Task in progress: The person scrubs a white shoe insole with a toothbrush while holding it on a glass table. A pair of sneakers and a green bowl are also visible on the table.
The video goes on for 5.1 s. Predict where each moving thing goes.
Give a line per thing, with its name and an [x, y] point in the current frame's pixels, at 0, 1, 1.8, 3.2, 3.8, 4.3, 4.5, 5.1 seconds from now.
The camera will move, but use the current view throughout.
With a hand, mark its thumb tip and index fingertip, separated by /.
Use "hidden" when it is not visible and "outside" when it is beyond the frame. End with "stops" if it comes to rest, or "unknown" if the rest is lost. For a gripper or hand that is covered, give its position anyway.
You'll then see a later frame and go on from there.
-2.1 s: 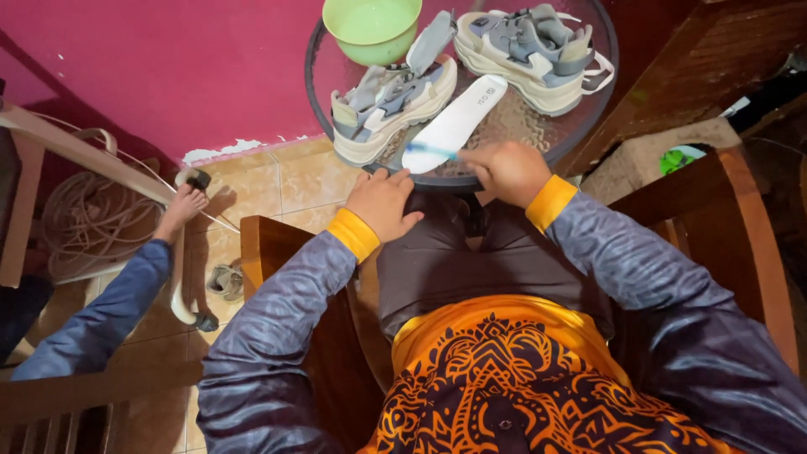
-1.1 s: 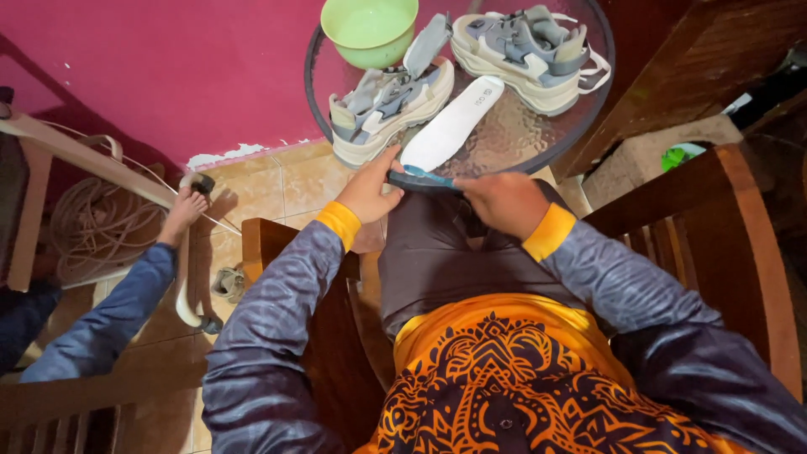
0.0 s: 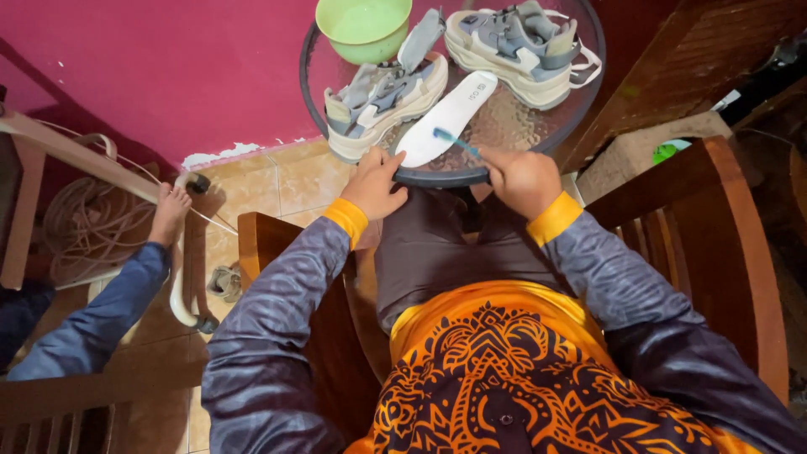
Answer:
blue toothbrush: [469, 149] [485, 116] outside hidden [451, 157] [472, 128] [458, 154] [452, 159]
left hand: [406, 191]/[403, 154] [408, 206]/[416, 160] [407, 209]/[414, 156] [409, 198]/[417, 156] [419, 209]/[427, 172] [414, 213]/[420, 174] [412, 212]/[419, 175] [410, 225]/[417, 177]
right hand: [490, 171]/[478, 156] [508, 131]/[498, 118] outside outside [484, 175]/[469, 161] [496, 151]/[485, 142] [488, 171]/[477, 162] [478, 170]/[465, 162]

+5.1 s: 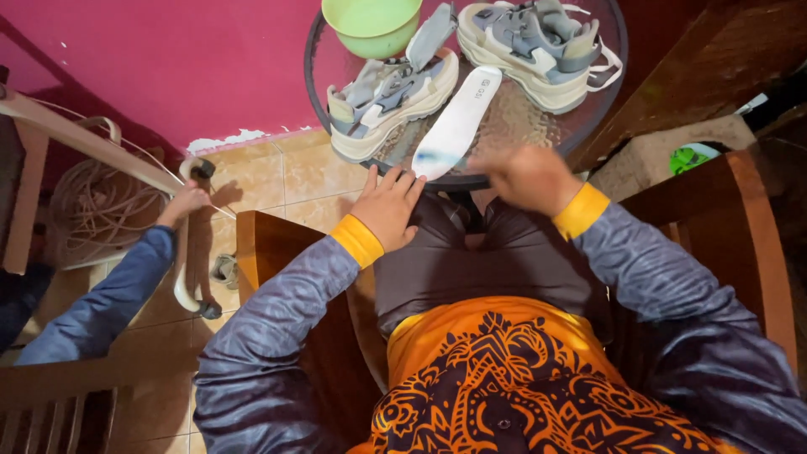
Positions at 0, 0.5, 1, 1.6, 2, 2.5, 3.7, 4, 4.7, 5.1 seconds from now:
white shoe insole: [458, 122] [460, 123] [461, 122] [460, 125] [460, 124] [460, 122] [463, 122] [462, 125] [460, 139] [460, 139]
blue toothbrush: [460, 163] [458, 165] [472, 157] [476, 167] [490, 154] [481, 166] [458, 161] [464, 155] [499, 120] [506, 119]
left hand: [414, 229]/[423, 180] [411, 233]/[418, 181] [408, 230]/[418, 182] [406, 230]/[418, 183] [405, 230]/[417, 183] [416, 220]/[425, 170] [423, 184]/[427, 173] [424, 181]/[427, 174] [426, 189]/[423, 187] [431, 203]/[435, 182]
right hand: [487, 176]/[474, 166] [483, 178]/[459, 165] [501, 175]/[484, 165] [507, 193]/[491, 177] [518, 183]/[504, 169] [506, 193]/[491, 179] [487, 174]/[468, 162] [493, 176]/[478, 166] [527, 141]/[508, 129] [530, 142]/[514, 129]

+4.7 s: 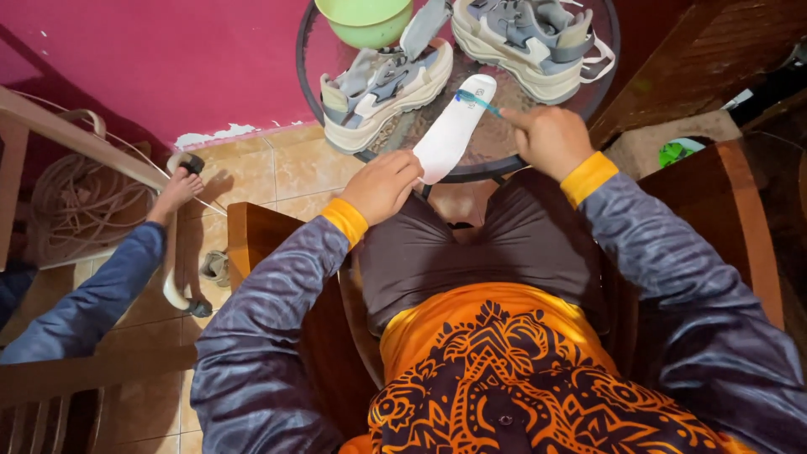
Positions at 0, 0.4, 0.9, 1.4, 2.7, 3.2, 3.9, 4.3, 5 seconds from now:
white shoe insole: [454, 129] [454, 129] [454, 128] [456, 129] [460, 122] [472, 128] stops
blue toothbrush: [493, 110] [500, 109] [482, 125] [516, 104] [468, 185] [473, 169] [489, 149] [473, 145] [439, 163]
left hand: [420, 179]/[417, 177] [426, 194]/[429, 173] [425, 190]/[434, 172] [427, 190]/[437, 171] [427, 187]/[421, 182] [421, 181]/[423, 173] [417, 176]/[425, 166] [416, 179]/[425, 158] [422, 213]/[417, 166]
right hand: [520, 131]/[501, 119] [524, 132]/[508, 119] [514, 143]/[495, 131] [547, 126]/[528, 109] [511, 199]/[488, 191] [516, 187]/[491, 171] [518, 168]/[503, 155] [502, 165]/[482, 147] [466, 175]/[446, 163]

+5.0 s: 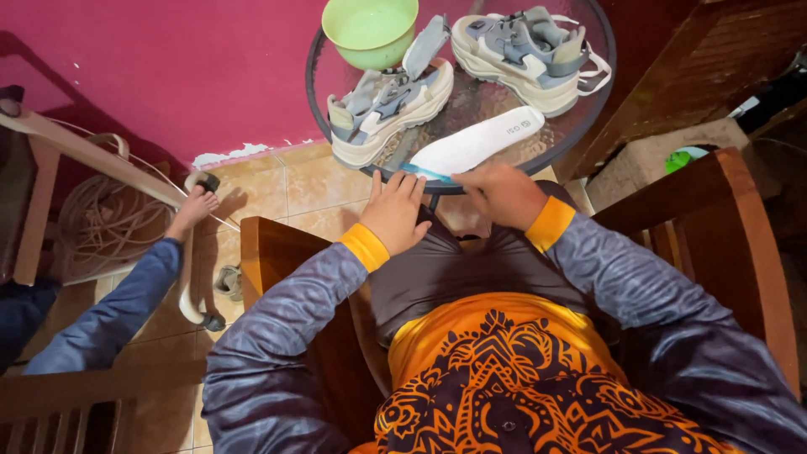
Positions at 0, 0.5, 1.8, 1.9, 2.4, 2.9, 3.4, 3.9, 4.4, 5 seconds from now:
white shoe insole: [478, 141] [478, 139] [480, 141] [479, 140] [478, 141] [479, 140] [478, 142] [478, 142] [477, 144] [452, 151]
blue toothbrush: [443, 177] [454, 177] [464, 188] [484, 180] [500, 153] [453, 175] [465, 160] [475, 165] [482, 153] [469, 177]
left hand: [427, 225]/[422, 179] [421, 221]/[418, 180] [413, 216]/[414, 160] [411, 216]/[416, 161] [414, 218]/[424, 171] [412, 215]/[422, 170] [413, 218]/[424, 171] [416, 213]/[425, 172] [421, 207]/[425, 174] [424, 201]/[436, 186]
right hand: [469, 187]/[450, 176] [479, 192]/[463, 178] [496, 207]/[480, 191] [514, 200]/[499, 183] [523, 180]/[511, 165] [478, 191]/[462, 180] [490, 181]/[471, 163] [500, 179]/[488, 171] [507, 173]/[489, 158] [495, 192]/[481, 179]

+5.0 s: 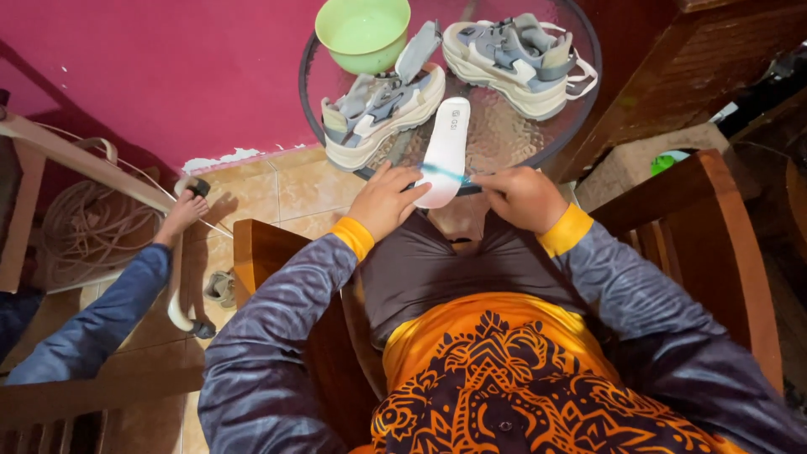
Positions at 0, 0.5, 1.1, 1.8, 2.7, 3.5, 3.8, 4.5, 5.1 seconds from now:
white shoe insole: [445, 153] [445, 160] [445, 156] [443, 162] [445, 165] [444, 166] [443, 167] [442, 155] [456, 137]
blue toothbrush: [462, 178] [470, 156] [483, 128] [488, 118] [491, 154] [487, 173] [500, 154] [496, 157] [472, 180]
left hand: [418, 202]/[429, 188] [416, 211]/[425, 192] [413, 203]/[432, 182] [413, 212]/[432, 185] [414, 214]/[434, 186] [430, 232]/[434, 185] [431, 235]/[433, 185] [432, 219]/[430, 175] [417, 186]/[419, 168]
right hand: [487, 193]/[474, 180] [501, 166]/[484, 154] [510, 145]/[496, 131] [517, 131]/[503, 122] [524, 166]/[504, 152] [519, 182]/[504, 173] [529, 170]/[520, 163] [525, 171]/[515, 162] [505, 196]/[493, 186]

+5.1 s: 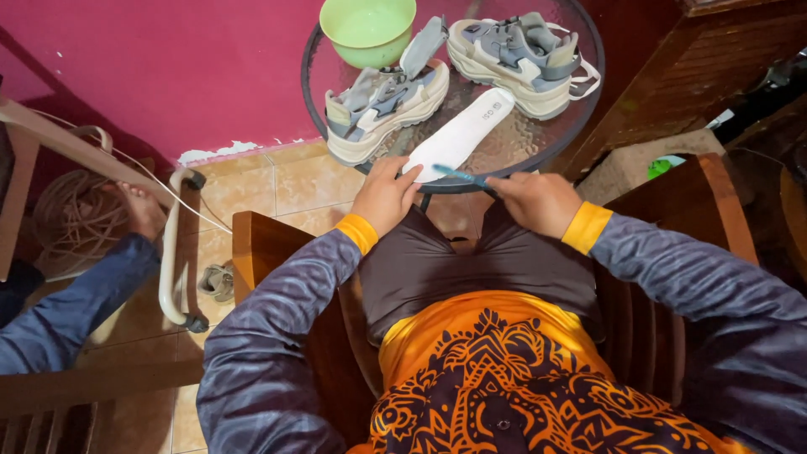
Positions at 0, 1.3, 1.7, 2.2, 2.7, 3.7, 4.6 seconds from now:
blue toothbrush: [474, 179] [452, 187] [444, 182] [454, 158] [452, 164] [475, 142] [493, 129]
left hand: [418, 184]/[421, 166] [408, 224]/[414, 179] [405, 227]/[408, 182] [405, 224]/[408, 181] [405, 220]/[408, 180] [404, 215]/[413, 178] [408, 218]/[416, 175]
right hand: [506, 197]/[494, 185] [483, 207]/[466, 193] [470, 197]/[453, 185] [477, 172]/[462, 160] [472, 179]/[462, 166] [500, 159]/[487, 146] [518, 148]/[505, 135]

